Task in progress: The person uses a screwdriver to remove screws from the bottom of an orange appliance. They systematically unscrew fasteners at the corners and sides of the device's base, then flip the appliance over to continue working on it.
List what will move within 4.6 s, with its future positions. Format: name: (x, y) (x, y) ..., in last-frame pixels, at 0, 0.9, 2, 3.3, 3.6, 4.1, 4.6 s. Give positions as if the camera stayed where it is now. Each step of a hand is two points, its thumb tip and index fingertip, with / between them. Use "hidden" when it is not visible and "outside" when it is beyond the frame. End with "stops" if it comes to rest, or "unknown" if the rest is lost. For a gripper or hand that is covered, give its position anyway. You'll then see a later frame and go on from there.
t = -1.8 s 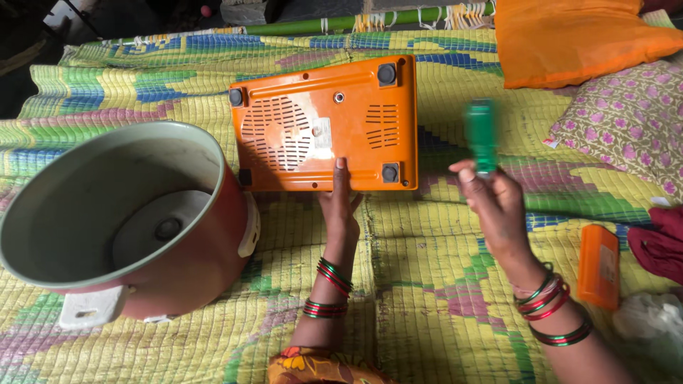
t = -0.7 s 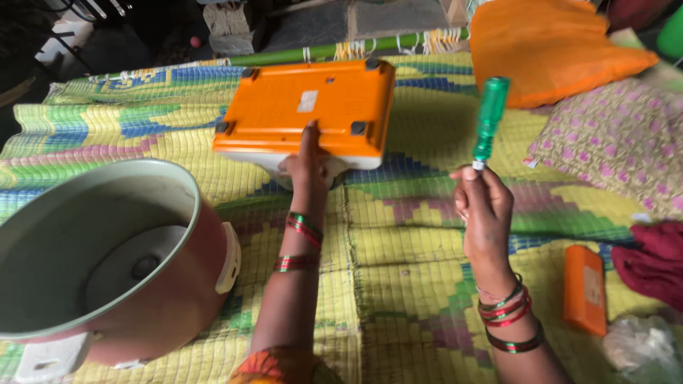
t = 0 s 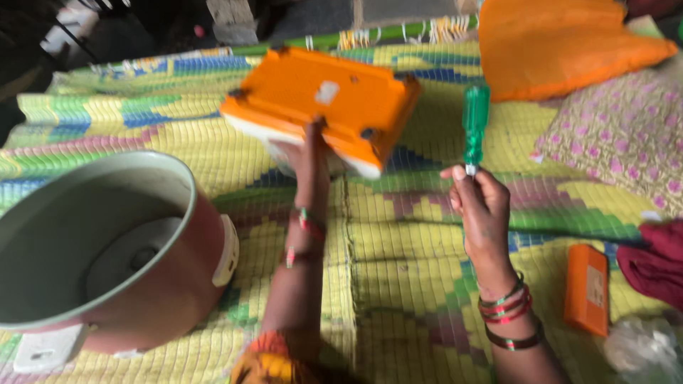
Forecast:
orange and white appliance: (321, 107) (314, 120) stops
green-handled screwdriver: (474, 144) (424, 180) (378, 196) (404, 212) (404, 219) (393, 216) (393, 217)
left hand: (314, 123)/(271, 133) (296, 150)/(255, 150) (293, 146)/(254, 145) (301, 156)/(257, 153) stops
right hand: (457, 174)/(446, 182) (413, 196)/(409, 192) (378, 203)/(372, 183) (397, 216)/(401, 194) (398, 218)/(398, 198) (388, 216)/(389, 201) (390, 219)/(391, 203)

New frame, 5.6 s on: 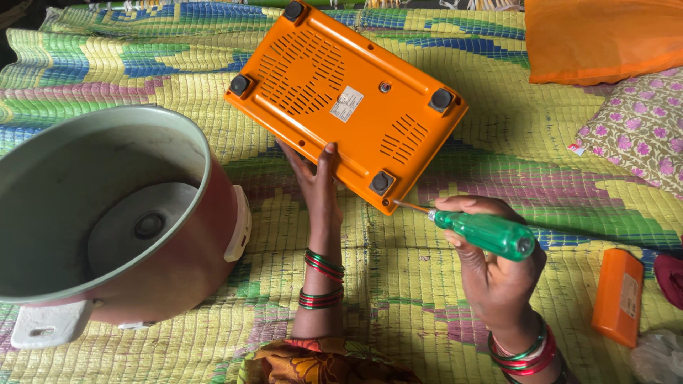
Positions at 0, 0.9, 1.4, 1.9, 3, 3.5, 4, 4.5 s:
green-handled screwdriver: (464, 224) (440, 226) (439, 228) (432, 228) (434, 227) (443, 225) (440, 220) (448, 215)
right hand: (447, 229)/(459, 207) (428, 231)/(433, 217) (427, 232)/(433, 216) (423, 231)/(428, 212) (412, 231)/(432, 207) (419, 229)/(440, 192) (425, 225)/(449, 200) (455, 241)/(471, 192)

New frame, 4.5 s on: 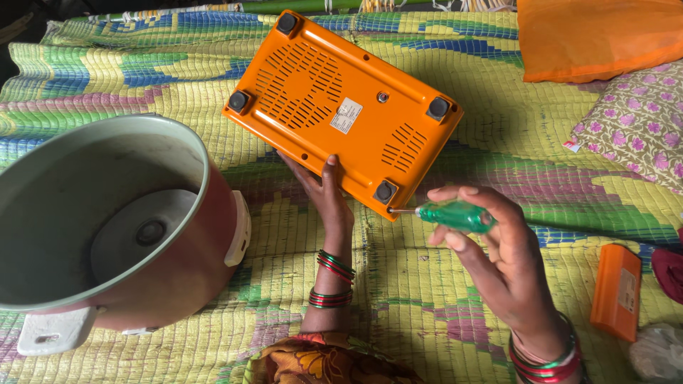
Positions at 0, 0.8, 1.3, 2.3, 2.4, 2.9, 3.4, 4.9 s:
green-handled screwdriver: (441, 214) (449, 207) (412, 303) (399, 299) (396, 302) (416, 274) (491, 180) (426, 224)
right hand: (449, 240)/(462, 191) (499, 223)/(484, 177) (443, 248)/(423, 207) (403, 278)/(398, 278) (402, 280)/(395, 285) (431, 284)/(426, 270) (467, 198)/(479, 164) (396, 227)/(422, 209)

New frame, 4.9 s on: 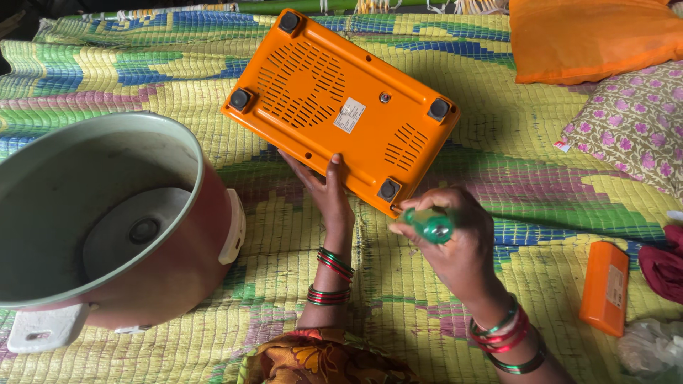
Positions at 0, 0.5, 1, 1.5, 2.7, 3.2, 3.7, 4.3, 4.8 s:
green-handled screwdriver: (425, 221) (437, 222) (444, 218) (444, 214) (447, 210) (450, 214) (447, 222) stops
left hand: (337, 156)/(280, 149) (336, 157)/(281, 151) (344, 157)/(283, 153) (347, 160)/(287, 153) (351, 161)/(290, 153) (345, 159)/(287, 151) stops
right hand: (395, 225)/(421, 206) (422, 234)/(422, 204) (417, 213)/(448, 198) (454, 237)/(446, 196) (444, 218)/(471, 189) (475, 235)/(465, 195) (448, 232)/(447, 208) (447, 223)/(465, 201) (476, 240)/(469, 203)

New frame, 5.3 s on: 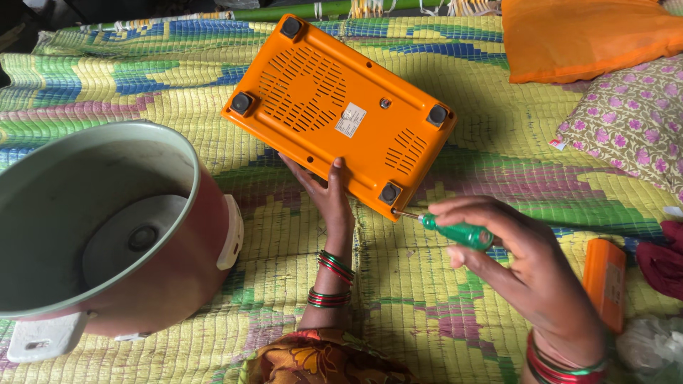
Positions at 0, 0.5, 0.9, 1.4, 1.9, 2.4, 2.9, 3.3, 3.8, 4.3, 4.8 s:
green-handled screwdriver: (445, 226) (447, 207) (440, 217) (446, 210) (441, 215) (444, 227) (435, 223) (436, 219) (424, 225) (436, 224) (433, 215)
right hand: (452, 249)/(442, 221) (443, 211)/(466, 181) (468, 251)/(452, 225) (439, 216)/(453, 180) (458, 230)/(463, 201) (442, 247)/(435, 219) (426, 223)/(448, 201) (454, 242)/(443, 219) (409, 234)/(436, 208) (460, 242)/(442, 214) (424, 214)/(448, 194)

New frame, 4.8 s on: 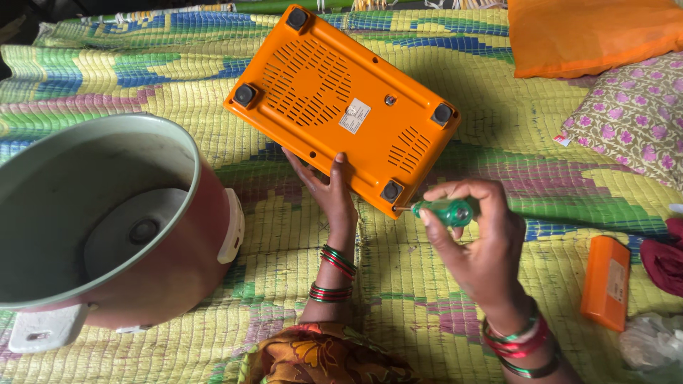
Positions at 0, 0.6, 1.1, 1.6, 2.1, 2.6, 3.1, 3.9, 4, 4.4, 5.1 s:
green-handled screwdriver: (437, 211) (481, 213) (441, 211) (435, 205) (427, 217) (424, 218) (424, 217) (430, 215) (431, 217) (429, 213) (423, 215)
right hand: (427, 211)/(452, 190) (487, 230)/(511, 199) (439, 223)/(451, 195) (434, 214)/(449, 185) (426, 228)/(434, 203) (421, 227)/(430, 203) (438, 232)/(425, 201) (447, 245)/(432, 209) (457, 245)/(437, 204) (422, 214)/(445, 189) (435, 221)/(429, 195)

